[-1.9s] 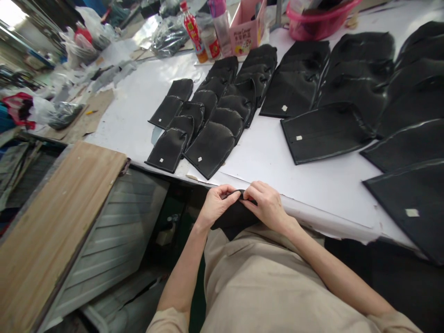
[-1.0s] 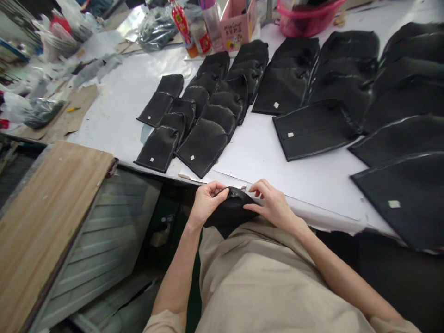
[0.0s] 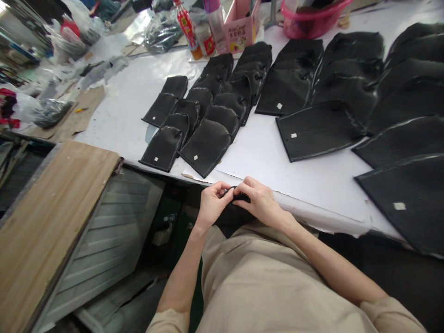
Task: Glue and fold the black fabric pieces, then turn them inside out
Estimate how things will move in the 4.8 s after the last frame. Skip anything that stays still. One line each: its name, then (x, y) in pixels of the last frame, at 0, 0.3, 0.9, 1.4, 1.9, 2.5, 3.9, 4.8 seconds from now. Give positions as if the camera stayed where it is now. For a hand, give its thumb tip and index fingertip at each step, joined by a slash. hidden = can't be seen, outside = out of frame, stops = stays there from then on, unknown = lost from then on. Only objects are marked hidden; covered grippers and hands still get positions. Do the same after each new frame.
left hand: (234, 190)/(232, 193) (233, 190)/(232, 193) (230, 188)/(228, 191) (228, 188)/(225, 190) (230, 190)/(228, 193) (235, 193)/(233, 196) (236, 198)/(236, 200) (242, 204)/(240, 199)
right hand: (237, 200)/(237, 196) (240, 201)/(240, 206) (245, 204)/(247, 207) (258, 187)/(259, 184) (241, 202)/(245, 203) (237, 192)/(239, 193) (241, 207)/(241, 206) (243, 196)/(244, 198)

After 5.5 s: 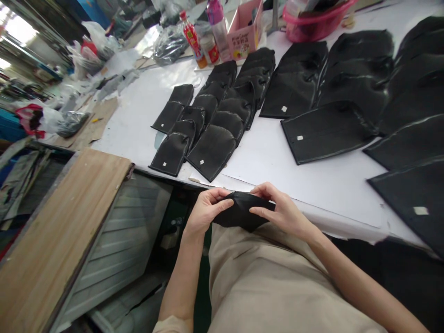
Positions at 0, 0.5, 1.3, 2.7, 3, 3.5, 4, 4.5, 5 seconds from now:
black fabric piece: (240, 211) (240, 209) (246, 209) (41, 236) hidden hidden hidden hidden hidden
black fabric piece with white sticker: (327, 132) (327, 132) (327, 132) (333, 132) (319, 134) (287, 180) (258, 190) (255, 195) (251, 206)
left hand: (236, 201)/(232, 200) (226, 201)/(221, 203) (214, 195)/(215, 201) unknown
right hand: (252, 207)/(253, 196) (261, 202)/(261, 204) (278, 183)/(276, 196) (300, 159)/(305, 157) (307, 159)/(307, 165) (297, 201)/(298, 201) (300, 183)/(299, 178) (301, 191)/(291, 182) (275, 190)/(278, 193)

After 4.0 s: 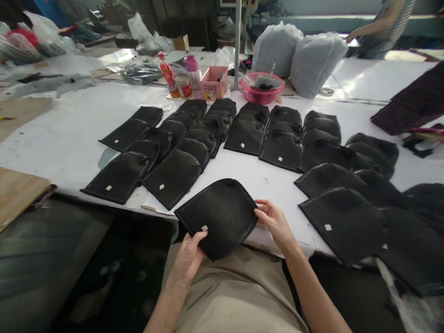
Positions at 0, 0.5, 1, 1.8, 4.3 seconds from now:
black fabric piece with white sticker: (219, 217) (215, 223) (210, 235) (211, 237) hidden
left hand: (207, 229)/(204, 218) (198, 233)/(194, 223) (196, 242)/(195, 230) (186, 223)/(184, 217) unknown
right hand: (253, 209)/(253, 204) (254, 216)/(247, 208) (233, 216)/(236, 219) (235, 225)/(233, 215) unknown

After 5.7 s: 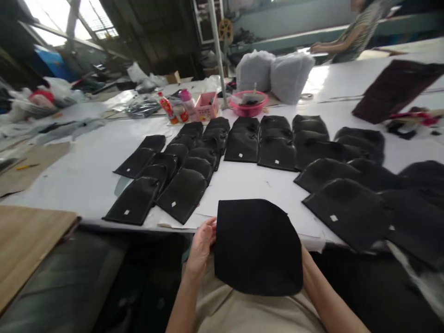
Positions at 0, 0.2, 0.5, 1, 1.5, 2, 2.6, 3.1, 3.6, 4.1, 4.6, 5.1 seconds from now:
black fabric piece with white sticker: (258, 246) (245, 248) (234, 235) (229, 240) (230, 241) (227, 242) (226, 242) (228, 242) (230, 242) (229, 248) (225, 252) (225, 251)
left hand: (207, 223)/(209, 217) (205, 221)/(214, 222) (199, 225)/(202, 226) (196, 232)/(200, 231) (195, 231)/(199, 241) (189, 233)/(190, 250) (187, 239)/(192, 253) (186, 241)/(189, 256) (188, 241)/(189, 241) (222, 236)/(220, 238) (216, 229)/(218, 241) (217, 227)/(217, 242)

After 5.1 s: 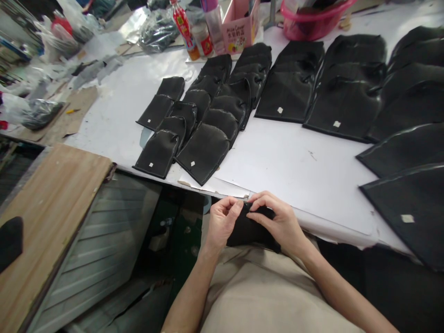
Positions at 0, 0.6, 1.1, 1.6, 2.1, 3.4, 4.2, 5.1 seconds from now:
black fabric piece with white sticker: (246, 228) (245, 228) (250, 228) (252, 230) (253, 230) (254, 230) (254, 228) (242, 216)
left hand: (241, 200)/(239, 214) (245, 203)/(241, 209) (246, 205)/(243, 209) (250, 206)/(245, 210) (249, 207)/(245, 211) (251, 205)/(247, 211) (255, 208)/(251, 211) (217, 196)/(212, 207)
right hand: (249, 213)/(254, 215) (254, 212)/(246, 217) (252, 203)/(252, 201) (252, 204)/(251, 198) (254, 204)/(250, 198) (260, 217)/(260, 215) (258, 207)/(261, 211) (266, 201)/(270, 211)

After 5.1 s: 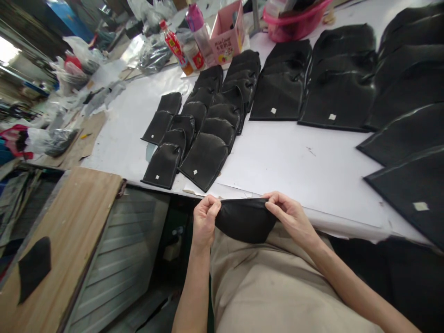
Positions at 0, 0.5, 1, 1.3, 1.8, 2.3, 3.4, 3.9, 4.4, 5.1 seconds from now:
black fabric piece with white sticker: (245, 219) (247, 219) (252, 223) (249, 220) (252, 227) (250, 229) (247, 220) stops
left hand: (219, 201)/(216, 213) (223, 203)/(221, 212) (227, 203)/(223, 213) (228, 204)/(227, 211) (234, 205)/(233, 214) (238, 207)/(236, 215) (223, 203)/(222, 212) (215, 205)/(212, 215) (215, 206)/(214, 217) (231, 214)/(231, 211)
right hand: (267, 202)/(272, 211) (259, 211)/(264, 210) (262, 210)/(270, 217) (254, 215)/(255, 209) (247, 214)/(252, 216) (244, 222)/(247, 220) (257, 204)/(261, 207) (263, 198)/(269, 206) (263, 196)/(266, 201) (249, 203)/(255, 208)

